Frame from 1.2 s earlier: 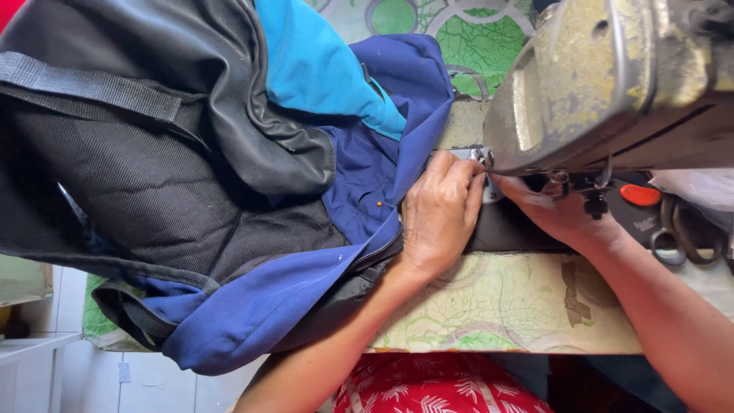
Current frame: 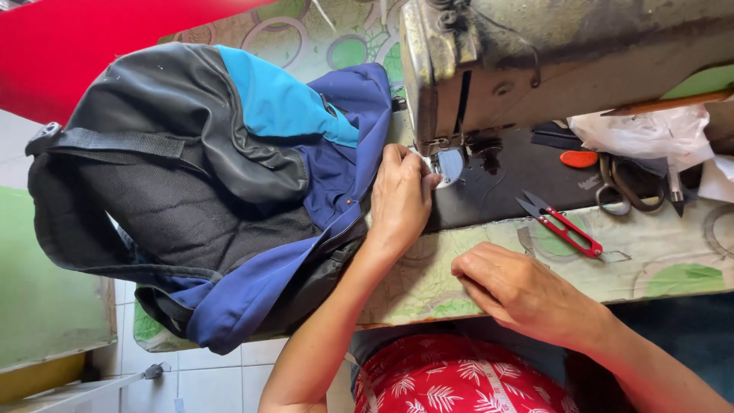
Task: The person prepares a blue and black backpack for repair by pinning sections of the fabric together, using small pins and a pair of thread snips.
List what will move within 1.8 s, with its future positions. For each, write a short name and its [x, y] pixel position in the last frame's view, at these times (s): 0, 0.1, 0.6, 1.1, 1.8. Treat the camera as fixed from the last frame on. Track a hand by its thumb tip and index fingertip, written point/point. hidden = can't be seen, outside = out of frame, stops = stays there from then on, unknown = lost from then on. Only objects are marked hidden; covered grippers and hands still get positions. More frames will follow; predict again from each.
left hand: [434, 177]/[419, 177] [422, 178]/[414, 179] [432, 188]/[436, 201] [405, 147]/[404, 118] [344, 285]/[334, 268]
right hand: [462, 282]/[461, 279] [475, 273]/[468, 263] [494, 250]/[480, 236] [509, 244]/[494, 227] [370, 200]/[352, 181]

